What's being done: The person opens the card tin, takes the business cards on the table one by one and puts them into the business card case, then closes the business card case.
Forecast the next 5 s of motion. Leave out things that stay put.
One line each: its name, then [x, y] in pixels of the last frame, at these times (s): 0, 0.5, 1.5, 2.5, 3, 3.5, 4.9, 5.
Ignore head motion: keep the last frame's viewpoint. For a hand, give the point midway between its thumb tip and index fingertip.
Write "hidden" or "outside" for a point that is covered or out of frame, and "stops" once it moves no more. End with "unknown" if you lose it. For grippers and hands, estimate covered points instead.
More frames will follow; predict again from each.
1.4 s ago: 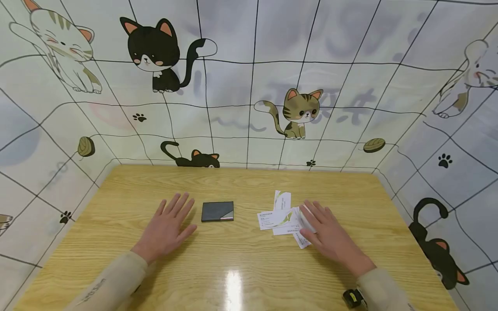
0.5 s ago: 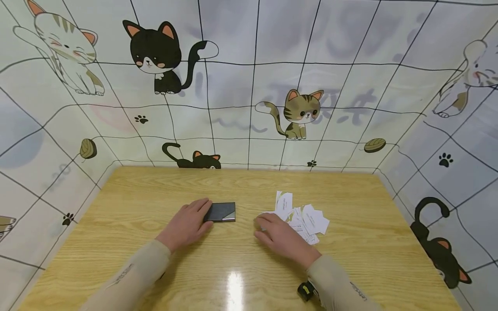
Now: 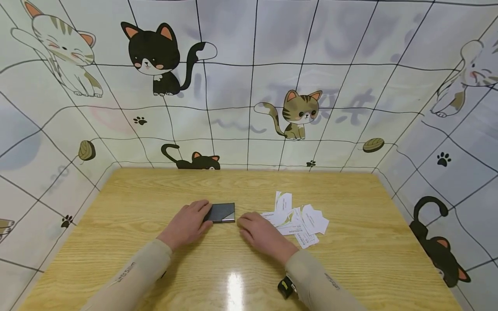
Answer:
left hand: [214, 213] [214, 214] [212, 216] [211, 207] [208, 198] stops
right hand: [241, 225] [236, 221] [236, 220] [237, 219] [239, 221] [239, 220] [241, 218] [246, 216]

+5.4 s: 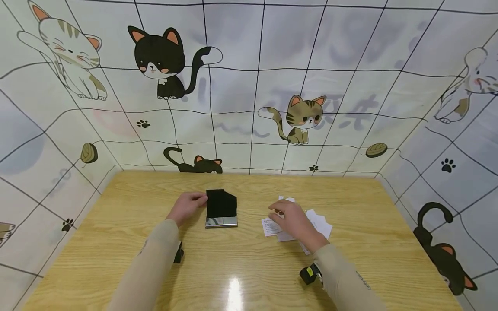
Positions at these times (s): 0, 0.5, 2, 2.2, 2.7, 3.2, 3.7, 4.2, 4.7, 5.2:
white business card: [272, 226] [272, 226] [275, 225] [275, 225] [277, 223] [272, 218] [254, 214] [242, 210] [234, 207] [227, 207]
right hand: [272, 213] [287, 215] [290, 223] [290, 223] [292, 219] [287, 212] [270, 208] [257, 205] [249, 202] [242, 201]

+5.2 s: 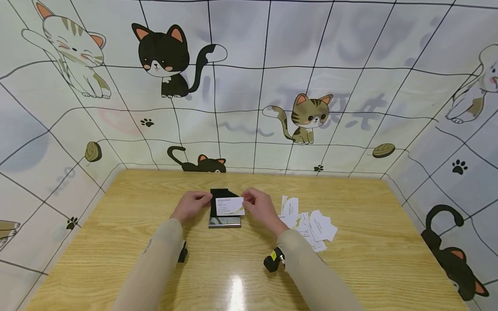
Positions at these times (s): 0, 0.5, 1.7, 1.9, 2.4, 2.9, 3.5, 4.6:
white business card: [230, 206] [226, 208] [224, 211] stops
right hand: [245, 201] [242, 202] [240, 207] [240, 208] [240, 211] [245, 209] [274, 204] [295, 223]

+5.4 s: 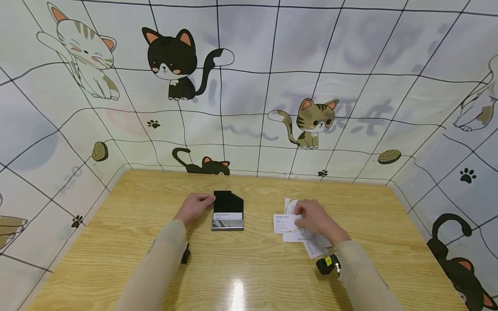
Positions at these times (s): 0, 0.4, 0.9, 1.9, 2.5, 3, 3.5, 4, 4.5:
white business card: [288, 224] [284, 220] [275, 217] [254, 211] [242, 210] [234, 210] [230, 209] stops
right hand: [299, 220] [297, 216] [290, 215] [268, 204] [256, 203] [248, 202] [244, 201] stops

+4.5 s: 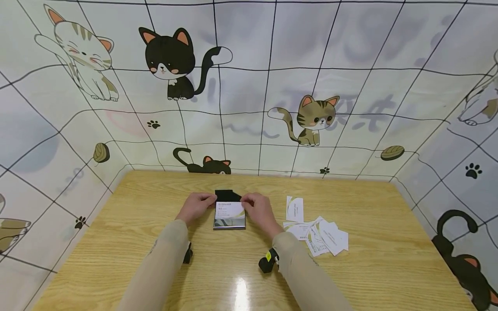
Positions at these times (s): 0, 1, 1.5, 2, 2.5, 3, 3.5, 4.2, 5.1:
white business card: [295, 210] [295, 210] [295, 210] [295, 210] [295, 210] [294, 210] [294, 210] [287, 206] [271, 206]
right hand: [244, 204] [244, 211] [245, 212] [267, 205] [290, 201] [295, 203] [295, 203] [299, 194] [286, 196]

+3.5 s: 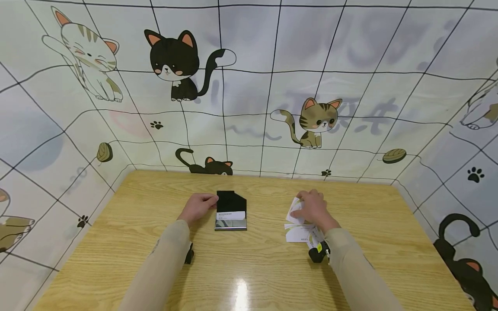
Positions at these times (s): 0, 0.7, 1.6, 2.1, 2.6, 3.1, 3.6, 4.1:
white business card: [296, 212] [290, 208] [275, 207] [263, 208] [252, 208] [245, 208] [239, 209] [233, 211]
right hand: [297, 205] [300, 196] [287, 198] [277, 199] [266, 200] [258, 201] [251, 202] [246, 204]

